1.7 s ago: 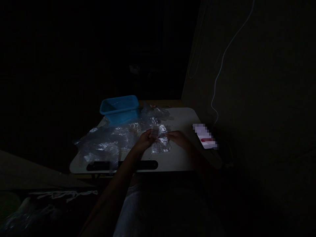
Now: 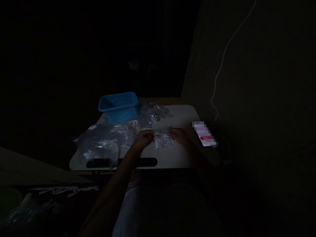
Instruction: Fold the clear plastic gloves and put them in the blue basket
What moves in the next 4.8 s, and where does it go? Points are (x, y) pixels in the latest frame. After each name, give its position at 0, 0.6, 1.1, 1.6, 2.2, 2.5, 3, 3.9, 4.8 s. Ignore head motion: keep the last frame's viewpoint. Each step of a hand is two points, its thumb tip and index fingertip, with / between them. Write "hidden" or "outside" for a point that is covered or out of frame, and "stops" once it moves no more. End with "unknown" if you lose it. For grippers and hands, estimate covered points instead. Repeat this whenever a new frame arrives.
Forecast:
left hand: (156, 135)/(156, 136) (154, 137)/(159, 137) (159, 144)/(161, 136) (156, 142)/(158, 133) (157, 146)/(157, 135) (157, 145)/(156, 134) stops
right hand: (167, 134)/(168, 136) (173, 134)/(167, 132) (173, 133)/(168, 132) (166, 138)/(159, 128) (157, 147)/(157, 137) (158, 147)/(158, 136) (162, 144)/(163, 135) (161, 145)/(160, 136) (168, 138)/(162, 132)

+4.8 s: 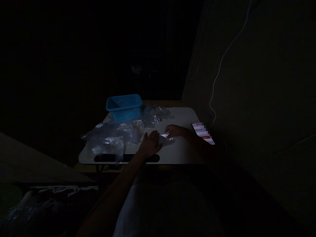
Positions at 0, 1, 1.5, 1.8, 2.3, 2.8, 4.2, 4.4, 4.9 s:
clear plastic glove: (165, 139) (161, 135) (160, 135) (161, 135) (160, 134) (160, 134) (137, 97) (127, 96) (124, 110)
left hand: (161, 144)/(159, 134) (155, 137)/(154, 141) (155, 137)/(155, 140) (154, 137)/(155, 140) (154, 135)/(155, 137) (153, 136)/(154, 137) (113, 108)/(115, 110) (113, 110)/(115, 110) unknown
right hand: (169, 137)/(164, 132) (165, 133)/(163, 131) (165, 133)/(165, 134) (164, 133)/(165, 134) (165, 132)/(166, 135) (165, 132)/(167, 135) (144, 99)/(149, 102) (133, 98)/(138, 99) (128, 112)/(128, 111)

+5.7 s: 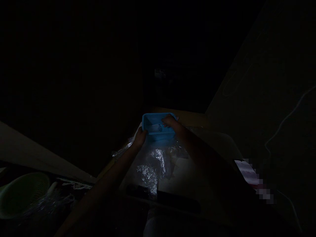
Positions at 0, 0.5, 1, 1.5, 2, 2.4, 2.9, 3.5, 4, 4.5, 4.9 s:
clear plastic glove: hidden hidden (186, 146) (184, 146) (188, 141) (197, 149) (216, 162) (234, 195) (220, 189) (209, 178) (211, 181)
left hand: (147, 129)/(148, 127) (151, 131)/(145, 124) (183, 157)/(184, 155) (184, 158)/(184, 156) (184, 158)/(183, 157) (183, 157)/(182, 153) (192, 163)/(196, 149) (217, 175)/(215, 177) (198, 173)/(197, 181) (193, 175)/(187, 172) (199, 183)/(184, 175)
right hand: (162, 120)/(162, 121) (191, 128)/(187, 127) (189, 159)/(184, 155) (193, 147)/(190, 146) (203, 151)/(198, 150) (212, 162)/(208, 161) (233, 172)/(230, 173) (252, 178)/(260, 186) (237, 180)/(228, 172) (212, 197)/(206, 184) (211, 201)/(199, 189)

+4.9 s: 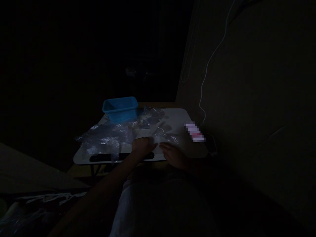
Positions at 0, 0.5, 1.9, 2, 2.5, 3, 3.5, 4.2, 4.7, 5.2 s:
clear plastic glove: (164, 139) (168, 138) (164, 140) (163, 140) (164, 140) (164, 139) (174, 130) (160, 128) (164, 137) (166, 139)
left hand: (157, 144)/(147, 143) (157, 145)/(148, 141) (161, 148)/(154, 134) (161, 147)/(153, 133) (160, 148)/(153, 134) (158, 162)/(162, 150) (159, 142)/(161, 136) (144, 137)/(146, 134) (163, 155)/(167, 151) (157, 143)/(156, 138)
right hand: (164, 152)/(157, 148) (170, 138)/(169, 134) (173, 137)/(169, 131) (169, 143)/(163, 138) (180, 135)/(178, 130) (180, 138)/(178, 139) (187, 120)/(184, 120) (161, 139)/(156, 136) (173, 146)/(170, 145) (172, 151)/(168, 148)

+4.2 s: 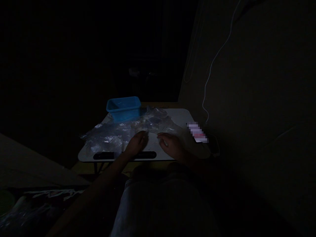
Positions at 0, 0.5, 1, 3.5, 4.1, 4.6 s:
clear plastic glove: (162, 128) (166, 137) (168, 139) (164, 137) stops
left hand: (146, 136)/(148, 134) (165, 154)/(169, 150) (159, 142)/(158, 138) unknown
right hand: (163, 138)/(158, 135) (175, 146)/(172, 145) (174, 151)/(170, 148) (177, 129)/(173, 127) (177, 125)/(176, 120) (170, 135)/(168, 128)

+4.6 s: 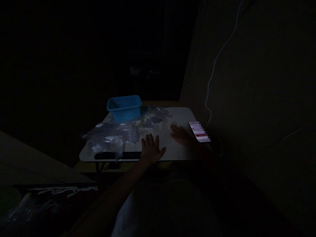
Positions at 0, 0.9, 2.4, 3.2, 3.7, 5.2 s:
right hand: (171, 134)/(169, 127) (165, 126)/(163, 121) (181, 132)/(179, 123) (181, 132)/(179, 122) (179, 133)/(175, 127) (163, 140)/(162, 141)

